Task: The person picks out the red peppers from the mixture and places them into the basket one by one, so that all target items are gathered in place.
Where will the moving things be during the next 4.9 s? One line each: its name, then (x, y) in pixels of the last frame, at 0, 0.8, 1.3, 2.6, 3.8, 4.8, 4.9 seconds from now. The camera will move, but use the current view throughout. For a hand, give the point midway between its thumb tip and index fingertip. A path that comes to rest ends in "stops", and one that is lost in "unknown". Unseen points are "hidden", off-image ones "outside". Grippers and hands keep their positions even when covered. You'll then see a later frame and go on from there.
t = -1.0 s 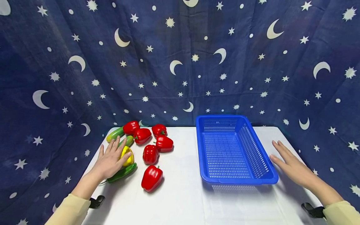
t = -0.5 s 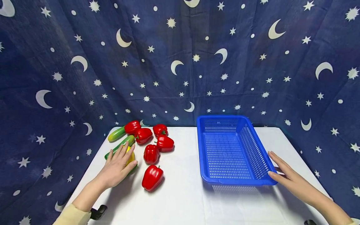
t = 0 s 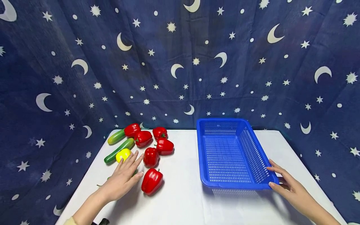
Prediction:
left hand: (144, 164) (145, 173) (149, 176) (156, 180) stops
right hand: (270, 176) (275, 184) stops

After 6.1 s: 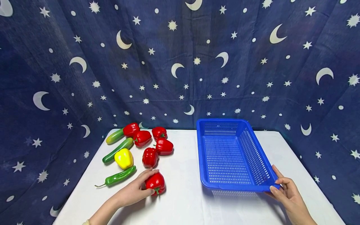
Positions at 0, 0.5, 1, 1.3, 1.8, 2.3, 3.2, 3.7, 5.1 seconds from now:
red bell pepper: (155, 183) (155, 183) (155, 183) (156, 183) (163, 165) (181, 143) (213, 122) (235, 117) (237, 141)

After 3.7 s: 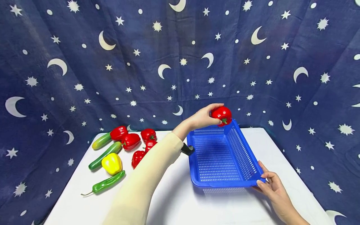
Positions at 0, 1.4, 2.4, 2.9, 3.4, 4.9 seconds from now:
red bell pepper: (222, 116) (225, 139) (224, 141) (225, 140) stops
left hand: (224, 114) (228, 137) (227, 139) (226, 138) (225, 135) (225, 125)

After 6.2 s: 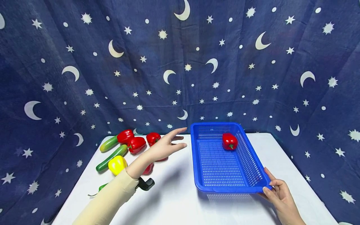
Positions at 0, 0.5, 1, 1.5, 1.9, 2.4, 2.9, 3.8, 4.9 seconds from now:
left hand: (188, 137) (166, 140) (149, 146) (146, 156) (146, 158) (147, 160) (148, 161) (151, 168) (150, 165)

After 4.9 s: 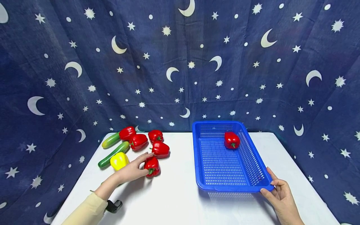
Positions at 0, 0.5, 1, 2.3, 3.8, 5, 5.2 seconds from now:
red bell pepper: (152, 167) (152, 167) (152, 167) (153, 168) (181, 136) (216, 125) (220, 126)
left hand: (152, 163) (153, 164) (153, 164) (153, 166) (181, 134) (217, 123) (221, 123)

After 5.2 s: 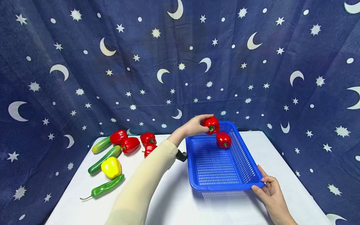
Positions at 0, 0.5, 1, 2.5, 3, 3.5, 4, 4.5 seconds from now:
red bell pepper: (211, 126) (212, 127) (213, 134) (210, 141) stops
left hand: (212, 123) (215, 126) (215, 132) (213, 139) (211, 139) (212, 136) (213, 130) (211, 131)

